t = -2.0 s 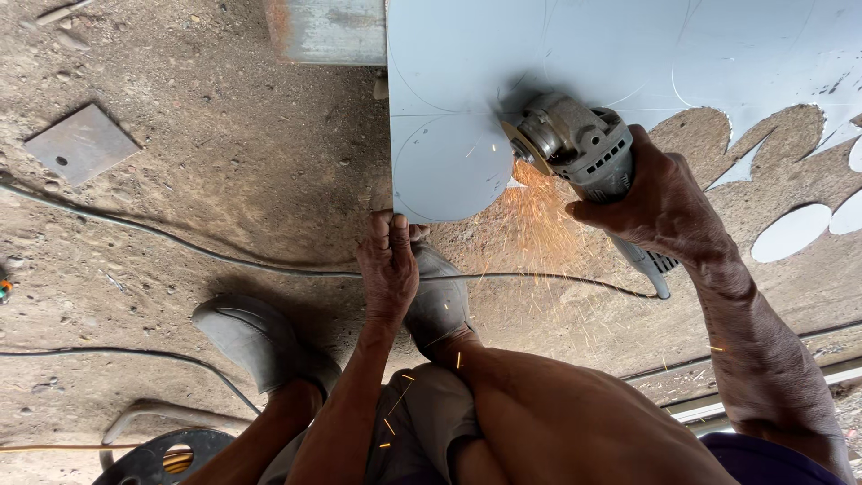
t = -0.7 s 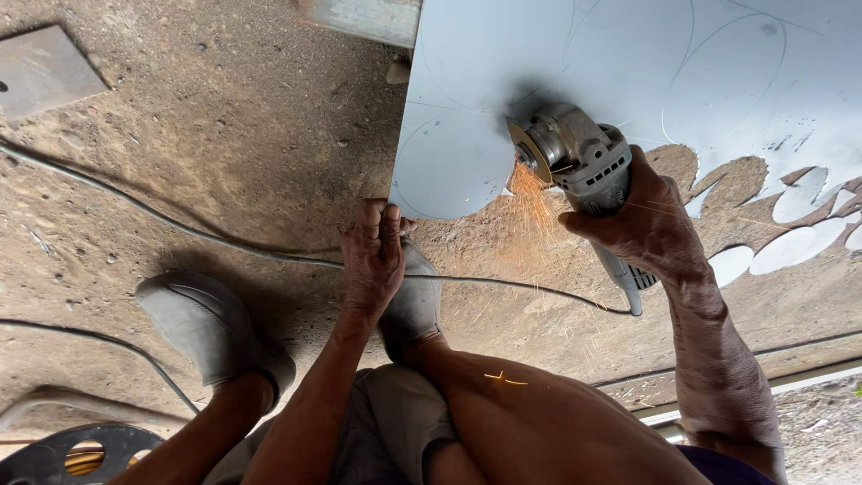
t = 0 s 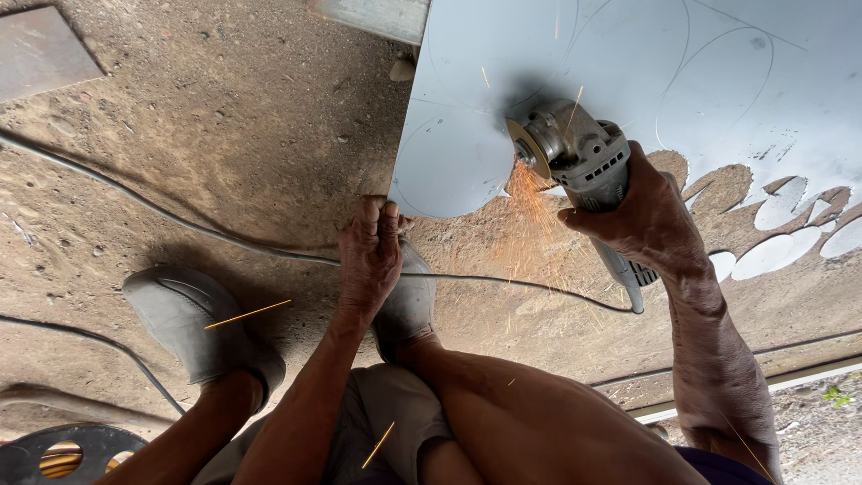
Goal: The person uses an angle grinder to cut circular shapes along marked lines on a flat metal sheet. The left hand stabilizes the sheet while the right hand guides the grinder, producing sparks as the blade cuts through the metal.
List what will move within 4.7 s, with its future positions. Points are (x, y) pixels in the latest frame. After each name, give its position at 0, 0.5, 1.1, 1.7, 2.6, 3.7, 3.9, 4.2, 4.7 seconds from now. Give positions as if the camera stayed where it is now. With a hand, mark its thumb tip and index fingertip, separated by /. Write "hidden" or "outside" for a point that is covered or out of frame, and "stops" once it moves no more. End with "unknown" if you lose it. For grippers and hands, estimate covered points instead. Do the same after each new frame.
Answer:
gray corded angle grinder: (590, 172) (590, 172) (590, 170) (594, 168) (593, 160) (595, 152) (595, 151) stops
right hand: (564, 220)/(604, 149) (563, 219)/(604, 149) (564, 219)/(603, 152) (566, 215)/(605, 150) (566, 208)/(608, 142) (570, 203)/(608, 130) (570, 203)/(607, 128) stops

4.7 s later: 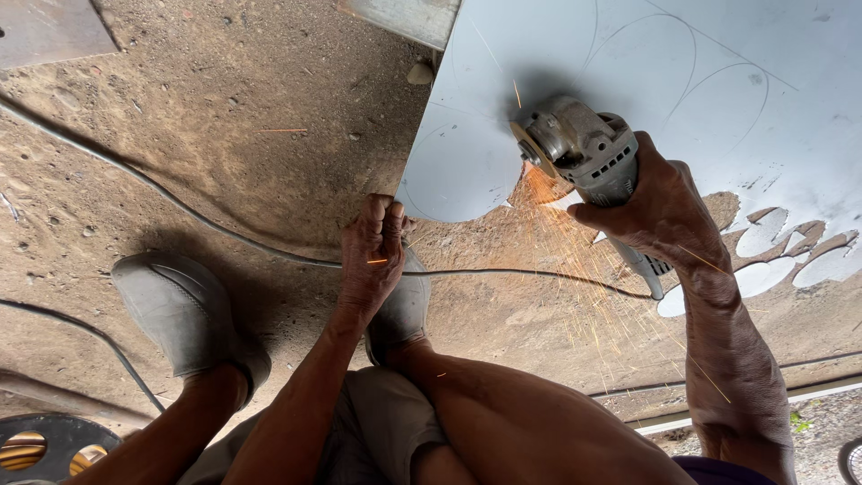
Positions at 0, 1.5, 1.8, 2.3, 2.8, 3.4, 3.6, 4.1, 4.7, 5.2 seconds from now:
gray corded angle grinder: (601, 164) (604, 156) (606, 158) (605, 154) (606, 152) (608, 148) (608, 145) (609, 142) stops
right hand: (573, 214)/(612, 143) (579, 207)/(617, 136) (582, 207)/(618, 137) (579, 205)/(616, 133) (581, 205)/(612, 125) (586, 198)/(621, 129) (585, 195)/(621, 128) (587, 194)/(622, 121) (588, 194)/(620, 120) (590, 189)/(612, 123)

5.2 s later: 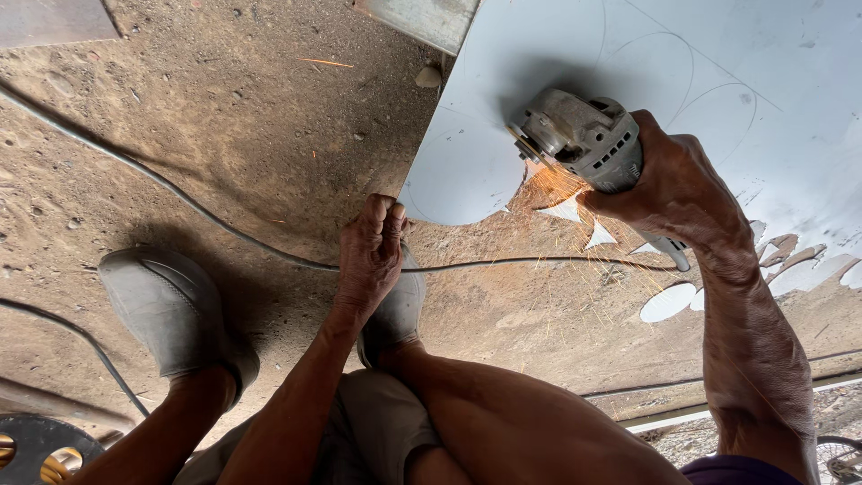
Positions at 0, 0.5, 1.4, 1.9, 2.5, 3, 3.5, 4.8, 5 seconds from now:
gray corded angle grinder: (606, 151) (607, 143) (649, 227) (618, 171) (604, 150) (605, 144) (612, 139) (617, 143) (616, 146)
left hand: (401, 208)/(397, 215) (403, 207)/(397, 213) (414, 194)/(410, 203) (419, 193)/(413, 196) (407, 200)/(400, 206) stops
right hand: (585, 200)/(609, 137) (586, 195)/(618, 125) (607, 268)/(640, 196) (583, 219)/(621, 140) (581, 203)/(612, 126) (583, 198)/(616, 120) (591, 195)/(626, 120) stops

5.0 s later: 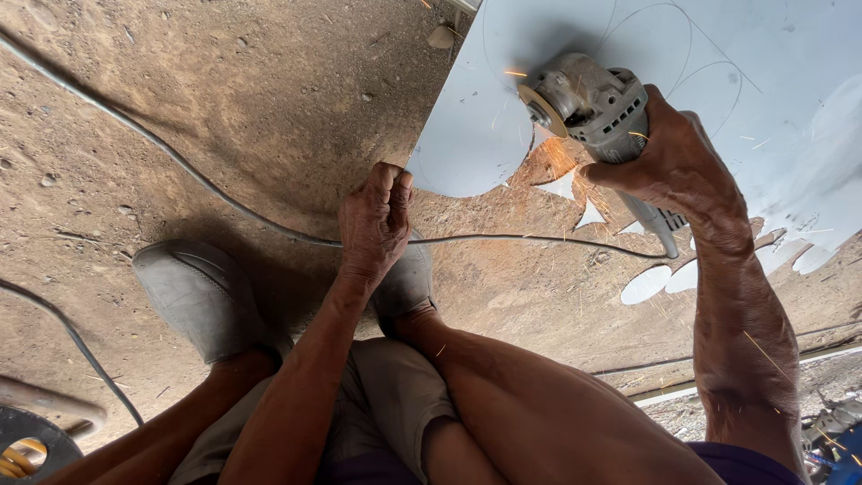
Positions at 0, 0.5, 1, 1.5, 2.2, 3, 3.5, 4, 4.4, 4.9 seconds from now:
gray corded angle grinder: (612, 125) (600, 189) (574, 198) (574, 199) (575, 195) (574, 196) (592, 183) (588, 178) stops
right hand: (588, 178)/(620, 102) (567, 224)/(586, 181) (542, 229)/(566, 191) (541, 229)/(567, 186) (545, 229)/(570, 186) (543, 229)/(571, 188) (560, 222)/(591, 166) (556, 220)/(589, 168) (554, 217)/(590, 166) (552, 213)/(591, 162)

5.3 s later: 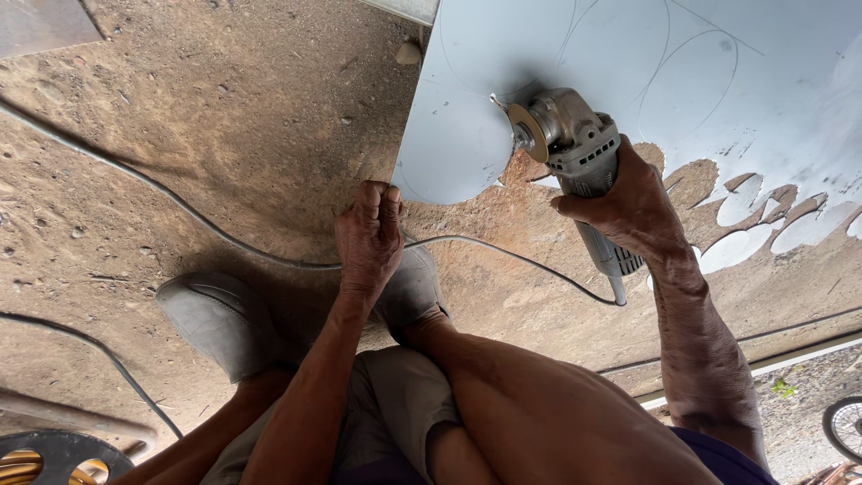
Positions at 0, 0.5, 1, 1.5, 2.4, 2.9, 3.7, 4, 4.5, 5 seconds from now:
gray corded angle grinder: (585, 162) (586, 153) (589, 148) (586, 141) (577, 153) (572, 146) (533, 228) (537, 225) (535, 220) (539, 215)
left hand: (396, 190)/(390, 197) (398, 189)/(391, 197) (396, 189)/(390, 196) (393, 192)/(389, 199) (382, 204)/(378, 212) (383, 204)/(379, 210) (384, 198)/(383, 201) stops
right hand: (558, 208)/(592, 149) (559, 202)/(592, 135) (563, 198)/(596, 131) (566, 197)/(594, 129) (558, 205)/(588, 138) (560, 196)/(592, 135) (504, 258)/(522, 229) (504, 250)/(521, 224) (500, 245)/(523, 219) (504, 241)/(528, 212)

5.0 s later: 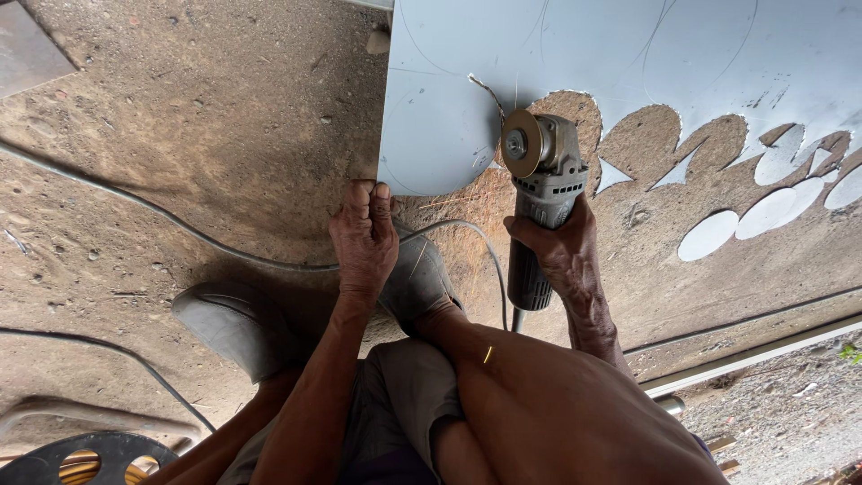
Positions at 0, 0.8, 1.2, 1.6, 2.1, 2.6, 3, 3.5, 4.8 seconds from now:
gray corded angle grinder: (545, 193) (544, 191) (558, 193) (550, 187) (558, 172) (569, 214) (541, 211) (555, 183) (579, 164)
left hand: (384, 187)/(381, 199) (382, 184)/(380, 196) (378, 188)/(377, 188) (377, 192)/(379, 192) (378, 193)/(382, 196) (366, 197)/(368, 204) (358, 199)/(361, 203) (367, 196)/(369, 203) (380, 192)/(379, 201)
right hand: (509, 224)/(534, 191) (508, 220)/(532, 189) (522, 227)/(544, 192) (520, 222)/(548, 180) (527, 215)/(564, 162) (536, 249)/(565, 205) (516, 246)/(550, 192) (530, 220)/(569, 166) (554, 201)/(587, 149)

